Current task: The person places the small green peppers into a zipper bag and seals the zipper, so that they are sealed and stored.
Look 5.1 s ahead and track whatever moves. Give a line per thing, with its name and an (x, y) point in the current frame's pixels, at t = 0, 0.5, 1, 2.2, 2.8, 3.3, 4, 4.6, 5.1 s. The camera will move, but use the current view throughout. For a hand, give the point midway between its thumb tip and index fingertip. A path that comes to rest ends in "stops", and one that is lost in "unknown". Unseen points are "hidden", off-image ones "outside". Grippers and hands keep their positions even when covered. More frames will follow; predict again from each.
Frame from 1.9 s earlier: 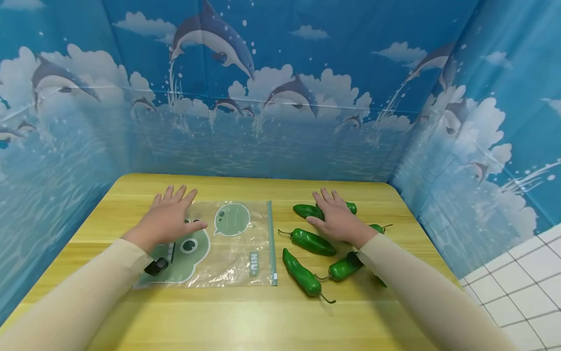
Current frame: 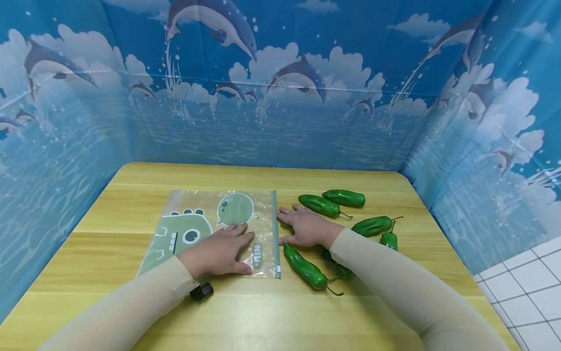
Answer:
left hand: (263, 251) (261, 251) (264, 252) (287, 238) (281, 237) (279, 238) (280, 238) (273, 235) (274, 237)

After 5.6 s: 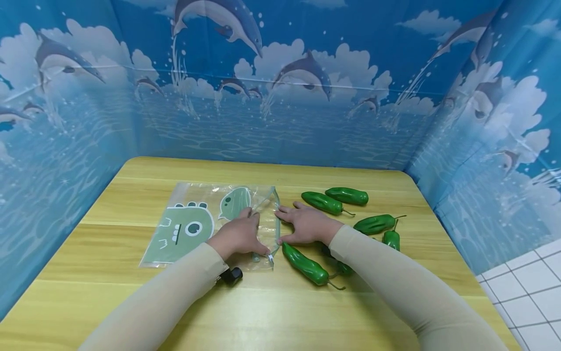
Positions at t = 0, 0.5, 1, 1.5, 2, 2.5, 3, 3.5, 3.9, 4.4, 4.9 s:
left hand: (273, 232) (267, 230) (265, 228) (257, 227) stops

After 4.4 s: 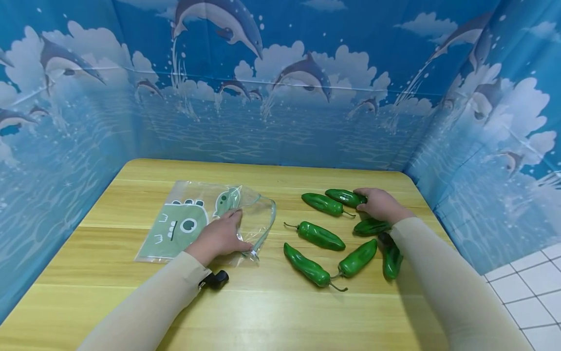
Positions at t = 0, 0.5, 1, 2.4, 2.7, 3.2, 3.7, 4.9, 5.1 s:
small green pepper: (346, 198) (347, 199) (312, 195) (259, 221) (257, 221) (255, 221) (256, 223) (250, 232) (249, 233)
right hand: (364, 199) (364, 198) (332, 195) (281, 217) (280, 217) (277, 217) (275, 219) (266, 228) (265, 228)

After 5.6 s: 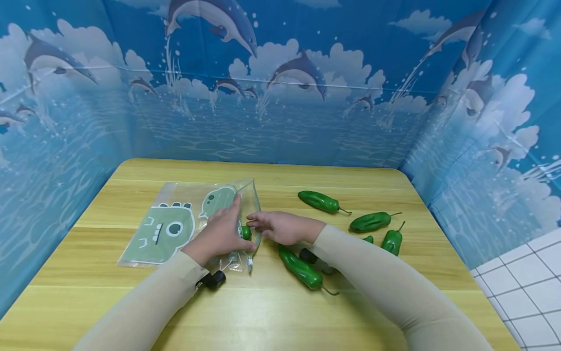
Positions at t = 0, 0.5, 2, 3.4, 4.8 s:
small green pepper: (319, 201) (319, 201) (319, 201) (314, 202) (263, 224)
right hand: (263, 224) (265, 225) (281, 209) (333, 205) (286, 224)

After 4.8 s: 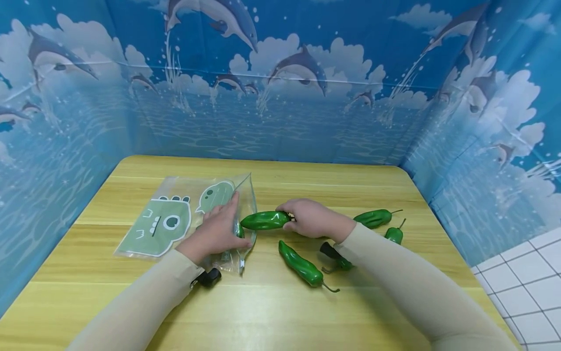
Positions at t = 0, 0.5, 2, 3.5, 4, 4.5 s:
small green pepper: (265, 220) (252, 223) (243, 225) (230, 227) stops
right hand: (287, 220) (271, 224) (274, 224) (262, 225) (264, 224) (259, 229)

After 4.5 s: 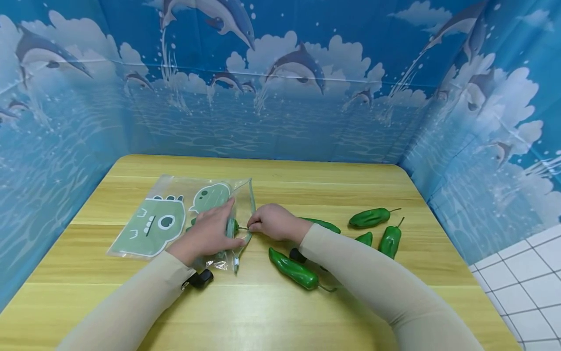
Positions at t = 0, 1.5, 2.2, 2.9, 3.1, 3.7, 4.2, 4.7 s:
right hand: (258, 228) (254, 229) (315, 198) (368, 213) (375, 217) stops

